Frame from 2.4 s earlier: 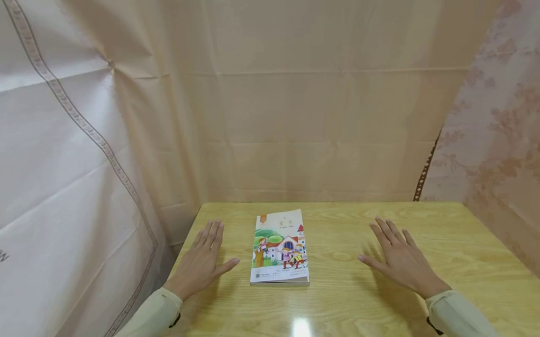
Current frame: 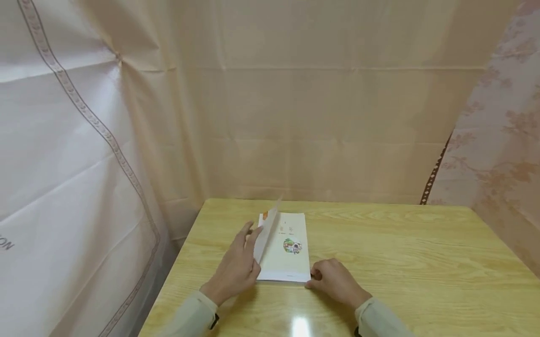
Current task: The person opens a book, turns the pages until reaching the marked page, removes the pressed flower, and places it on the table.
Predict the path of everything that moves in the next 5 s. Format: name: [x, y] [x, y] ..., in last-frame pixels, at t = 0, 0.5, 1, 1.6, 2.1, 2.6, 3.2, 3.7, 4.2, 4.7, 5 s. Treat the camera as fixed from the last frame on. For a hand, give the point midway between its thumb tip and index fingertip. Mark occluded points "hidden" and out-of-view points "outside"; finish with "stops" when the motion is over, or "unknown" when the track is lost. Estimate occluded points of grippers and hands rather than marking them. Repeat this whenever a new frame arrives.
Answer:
illustrated paperback book: [278, 246] [261, 246] stops
left hand: [259, 243] [249, 269] [261, 269] [262, 269] [271, 271] [274, 271] [264, 247] [261, 256] [258, 266] [271, 271] [273, 273]
right hand: [311, 283] [311, 283] [311, 279] [307, 277] [306, 276] [305, 267] [304, 266] [304, 277] [305, 274] stops

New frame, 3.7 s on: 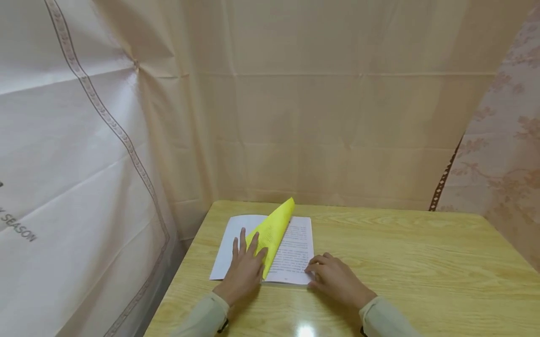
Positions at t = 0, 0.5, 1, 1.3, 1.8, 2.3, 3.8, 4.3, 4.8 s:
left hand: [267, 257] [263, 267] [276, 273] [278, 275] [272, 257] [266, 251] [279, 271] [277, 266] [272, 253]
right hand: [308, 279] [310, 277] [311, 278] [310, 273] [311, 266] [311, 282] [310, 273] [309, 261] [306, 279]

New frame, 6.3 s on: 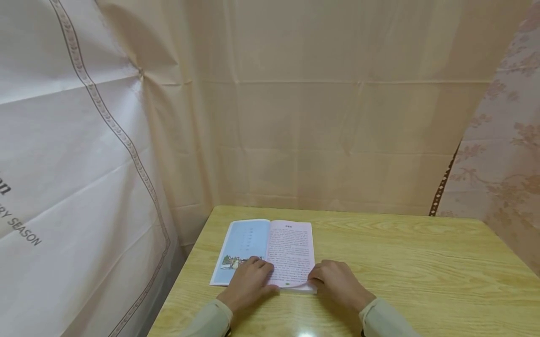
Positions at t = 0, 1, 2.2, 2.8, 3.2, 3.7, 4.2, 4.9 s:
left hand: [277, 280] [270, 253] [276, 279] [277, 276] [271, 256] [271, 263] [273, 275] [278, 279]

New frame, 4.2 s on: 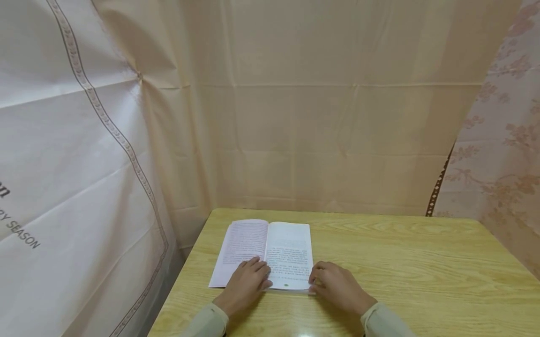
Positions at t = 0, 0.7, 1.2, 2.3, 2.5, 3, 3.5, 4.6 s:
left hand: [271, 277] [276, 281] [275, 276] [264, 272] [267, 278] [276, 281] [277, 280] [268, 254]
right hand: [310, 287] [312, 280] [310, 270] [309, 284] [310, 283] [311, 284] [308, 277] [308, 285]

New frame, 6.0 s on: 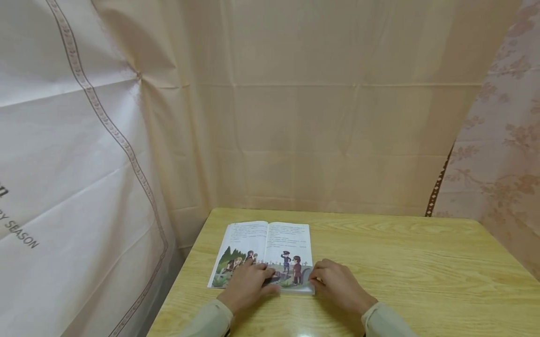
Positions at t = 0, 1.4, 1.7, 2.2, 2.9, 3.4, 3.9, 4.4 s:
left hand: [279, 280] [265, 258] [265, 266] [273, 278] [274, 280] [269, 258] [267, 256] [266, 266]

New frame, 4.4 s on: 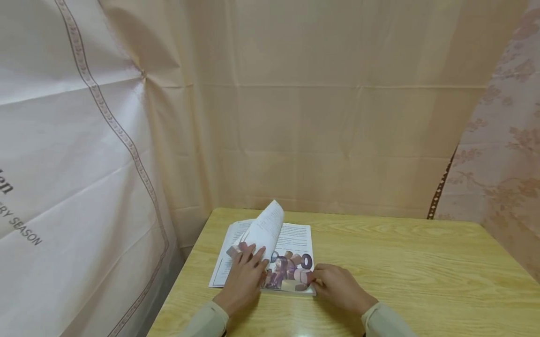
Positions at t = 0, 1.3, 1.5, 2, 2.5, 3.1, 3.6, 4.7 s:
left hand: [268, 267] [267, 260] [264, 254] [262, 256] [260, 274] [268, 281] [272, 284] [266, 274]

